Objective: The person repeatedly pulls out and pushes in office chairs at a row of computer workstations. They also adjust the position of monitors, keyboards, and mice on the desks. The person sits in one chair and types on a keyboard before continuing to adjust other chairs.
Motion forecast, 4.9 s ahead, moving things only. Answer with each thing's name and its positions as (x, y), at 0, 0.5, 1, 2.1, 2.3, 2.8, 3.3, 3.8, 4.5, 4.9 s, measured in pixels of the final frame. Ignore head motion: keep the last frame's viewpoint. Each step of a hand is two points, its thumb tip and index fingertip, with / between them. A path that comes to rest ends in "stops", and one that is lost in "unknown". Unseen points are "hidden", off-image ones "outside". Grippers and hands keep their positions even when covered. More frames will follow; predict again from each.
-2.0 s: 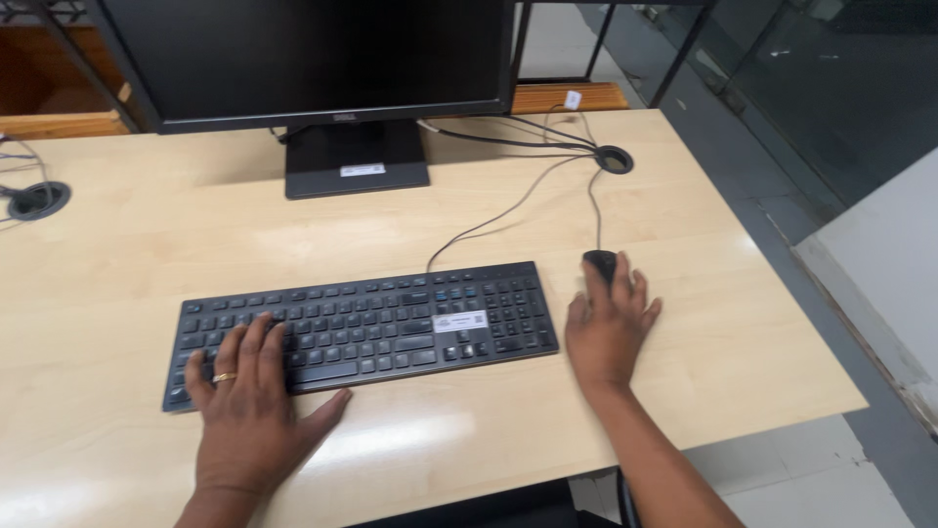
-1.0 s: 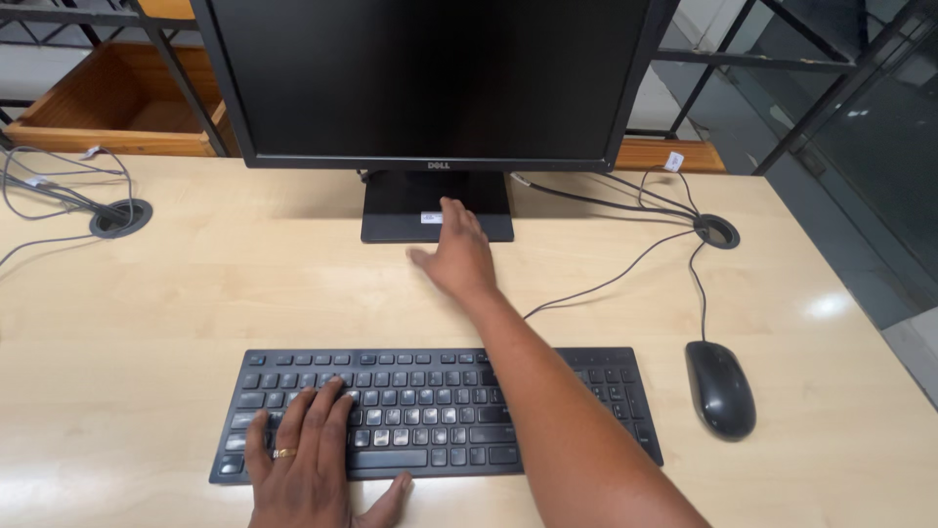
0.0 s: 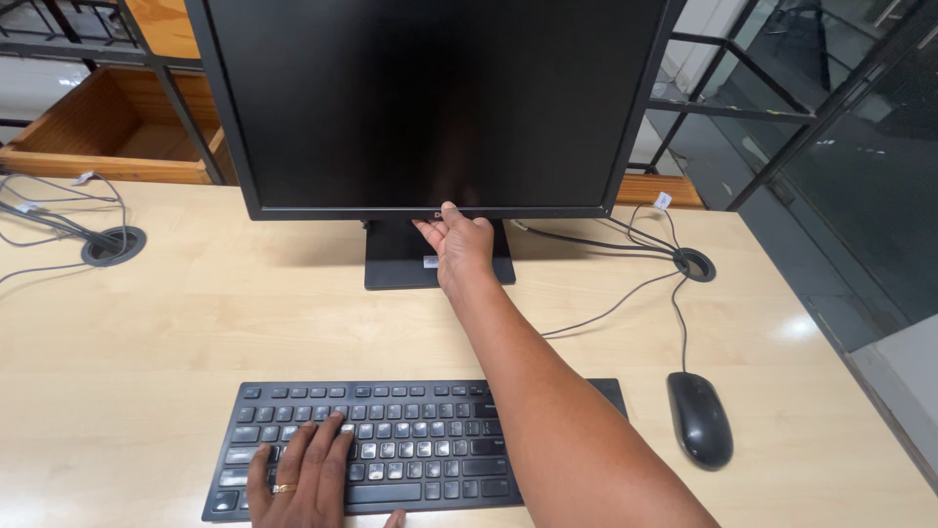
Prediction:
black Dell monitor: (437, 95) (461, 88) (486, 93) stops
black keyboard with white label: (418, 446) (418, 446) (418, 446) (418, 446) (421, 443) (429, 445) (454, 442) stops
left hand: (394, 498)/(340, 426) (390, 499)/(337, 426) (387, 501)/(335, 422) (362, 485)/(335, 418) (364, 484)/(335, 419) (362, 485)/(333, 421) outside/(325, 472) outside unknown
right hand: (448, 200)/(458, 214) (467, 199)/(470, 210) (435, 230)/(444, 249) (391, 460)/(402, 398) (399, 458)/(412, 397) (407, 457)/(419, 394) (377, 522)/(397, 444) outside unknown

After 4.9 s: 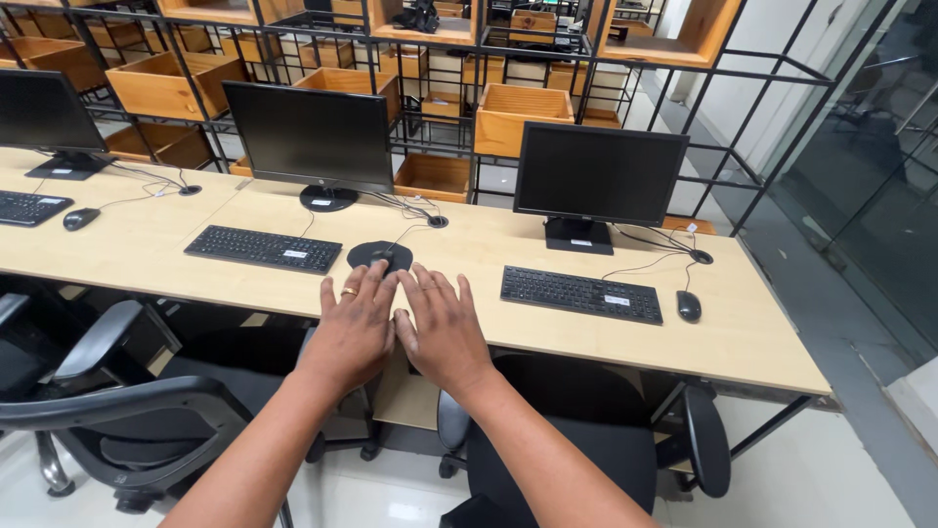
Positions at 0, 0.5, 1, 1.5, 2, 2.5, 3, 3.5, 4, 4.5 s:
black keyboard with white label: (264, 249) (264, 249) (264, 249) (264, 249) (264, 249) (264, 249) (264, 249) (264, 249) (248, 268) (251, 268)
left hand: (390, 319)/(389, 273) (283, 322)/(278, 275) (183, 309)/(188, 262) (164, 297)/(175, 250) (190, 273)/(200, 234) (195, 264)/(209, 228) (200, 273)/(211, 241) (239, 297)/(245, 263) (251, 298)/(244, 273) (257, 299)/(250, 276)
right hand: (400, 316)/(405, 272) (287, 317)/(289, 272) (176, 302)/(185, 257) (155, 291)/(169, 249) (181, 265)/(194, 230) (188, 259)/(207, 229) (217, 268)/(236, 244) (256, 286)/(274, 258) (264, 292)/(288, 269) (267, 292)/(291, 268)

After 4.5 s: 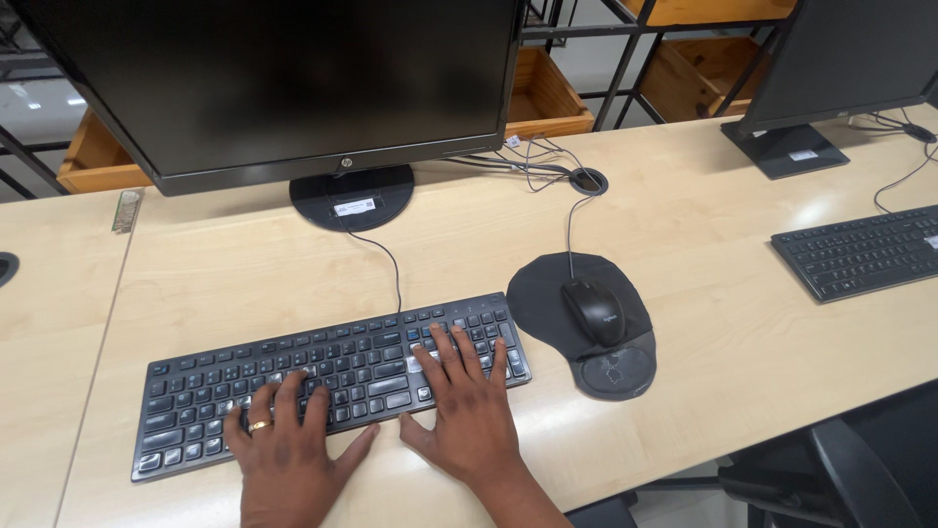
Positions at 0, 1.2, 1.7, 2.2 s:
black wired mouse: (594, 311) (612, 294) (604, 290) (604, 290)
left hand: (369, 431)/(320, 388) (382, 424)/(334, 370) (367, 399)/(321, 349) (380, 411)/(336, 368)
right hand: (405, 419)/(421, 350) (544, 319)/(546, 291) (471, 283)/(465, 253) (347, 154)/(359, 157)

